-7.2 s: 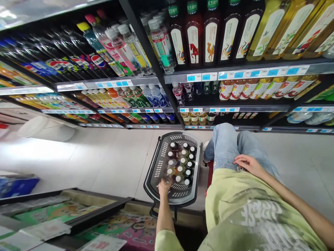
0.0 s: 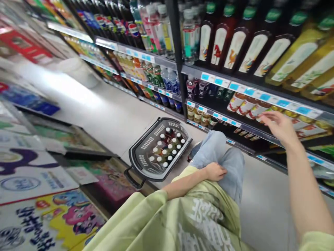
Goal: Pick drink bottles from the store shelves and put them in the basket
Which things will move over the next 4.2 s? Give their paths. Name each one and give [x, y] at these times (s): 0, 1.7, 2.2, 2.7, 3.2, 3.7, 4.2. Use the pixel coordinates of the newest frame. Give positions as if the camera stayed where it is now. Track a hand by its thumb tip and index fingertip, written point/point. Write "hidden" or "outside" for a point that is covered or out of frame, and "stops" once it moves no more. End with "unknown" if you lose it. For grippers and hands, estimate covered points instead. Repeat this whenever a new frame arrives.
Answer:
right hand: [261, 116]/[260, 115] [210, 135]/[209, 136] [210, 135]/[209, 136] [210, 135]/[209, 136] [209, 136]/[208, 137] [208, 137]/[207, 138] [211, 139]/[210, 139]

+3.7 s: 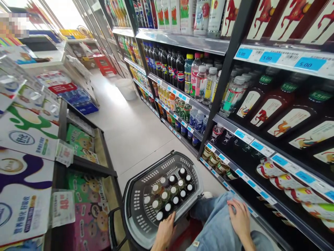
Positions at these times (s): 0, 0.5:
gray shopping basket: [162, 197] [161, 187]
left hand: [174, 229]/[178, 213] [181, 209]/[181, 198]

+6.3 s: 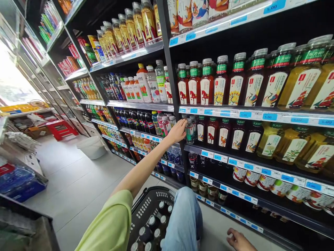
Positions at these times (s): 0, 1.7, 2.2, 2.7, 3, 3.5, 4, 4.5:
green-label drink bottle: hidden hidden hidden hidden [228, 173] [239, 202] [239, 215] [245, 234]
left hand: [185, 132]/[188, 121] [219, 217]/[220, 213] [225, 216]/[231, 217] [222, 211]/[227, 210] [221, 202]/[222, 192] [226, 205]/[229, 187] [233, 234]/[236, 216] outside/[241, 237]

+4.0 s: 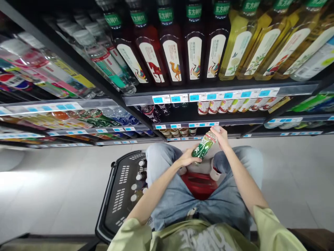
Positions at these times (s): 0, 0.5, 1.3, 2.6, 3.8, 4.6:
green-label drink bottle: [204, 146] [210, 154] [202, 165] [115, 190] [132, 182] [132, 175]
left hand: [201, 161]/[202, 146] [209, 166]/[207, 156] [207, 171]/[207, 171] [121, 185]/[104, 187] [133, 177]/[131, 174] [187, 182]/[176, 164]
right hand: [210, 129]/[212, 128] [211, 135]/[215, 136] [196, 146]/[196, 147] unknown

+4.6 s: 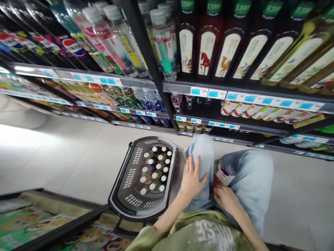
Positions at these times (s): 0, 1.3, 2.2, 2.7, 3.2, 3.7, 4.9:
brown tea bottle with red and white label: [229, 108] [229, 108] [229, 108] [229, 108] [230, 113] [231, 118] [226, 145]
left hand: [205, 174]/[199, 155] [199, 170]/[201, 155] [192, 167]/[195, 154] [193, 167]/[195, 155] [187, 168]/[189, 156] stops
right hand: [217, 193]/[215, 197] [217, 187]/[214, 181] [225, 132]/[228, 122] [230, 98]/[232, 97] unknown

